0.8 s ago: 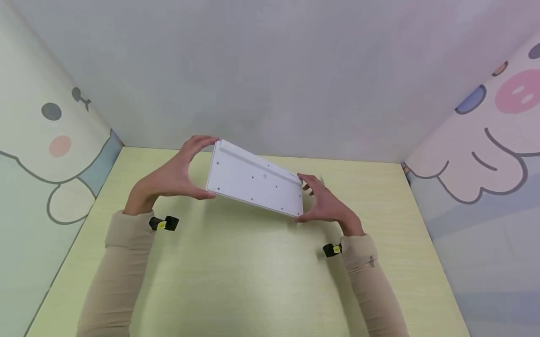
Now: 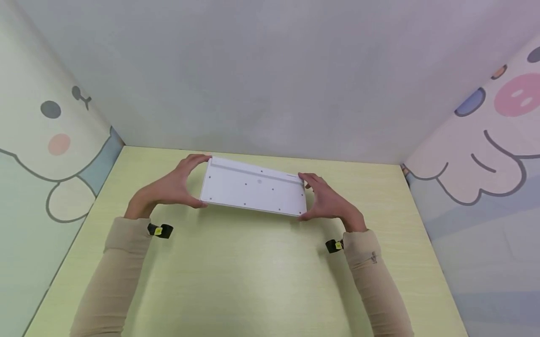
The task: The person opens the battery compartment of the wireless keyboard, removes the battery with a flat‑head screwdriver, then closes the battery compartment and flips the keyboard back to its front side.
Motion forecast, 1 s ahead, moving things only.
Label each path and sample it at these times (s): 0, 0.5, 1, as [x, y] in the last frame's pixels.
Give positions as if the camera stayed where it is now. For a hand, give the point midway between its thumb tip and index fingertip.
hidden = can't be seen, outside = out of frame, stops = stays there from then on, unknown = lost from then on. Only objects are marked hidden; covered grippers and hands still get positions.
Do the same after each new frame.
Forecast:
left hand: [207, 182] [208, 191] [211, 196]

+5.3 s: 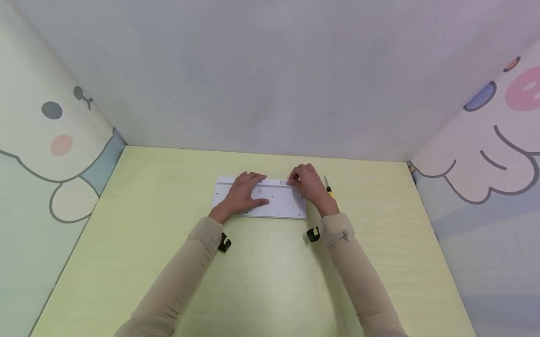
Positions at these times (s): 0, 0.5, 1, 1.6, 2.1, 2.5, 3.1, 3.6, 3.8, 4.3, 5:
small white battery cover: [289, 182] [287, 181] [287, 178] [287, 174] [286, 172] stops
right hand: [289, 183] [292, 182] [292, 179] [293, 173] [291, 173] [290, 172] [289, 172] [291, 171] [295, 171] [308, 176] [325, 187]

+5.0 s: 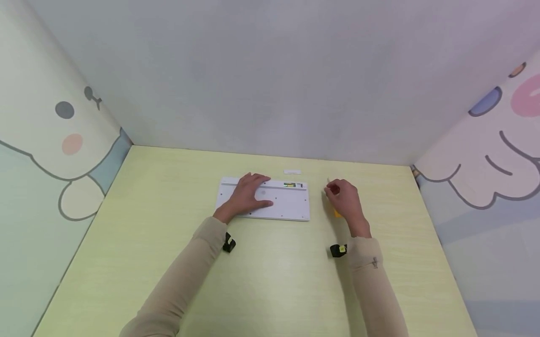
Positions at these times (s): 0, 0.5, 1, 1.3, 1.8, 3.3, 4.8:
yellow-handled screwdriver: [335, 206] [336, 196] [337, 196] [338, 193] [333, 187] [318, 181] [306, 180]
right hand: [329, 189] [338, 195] [339, 198] [340, 196] [336, 189] [314, 183] [306, 184]

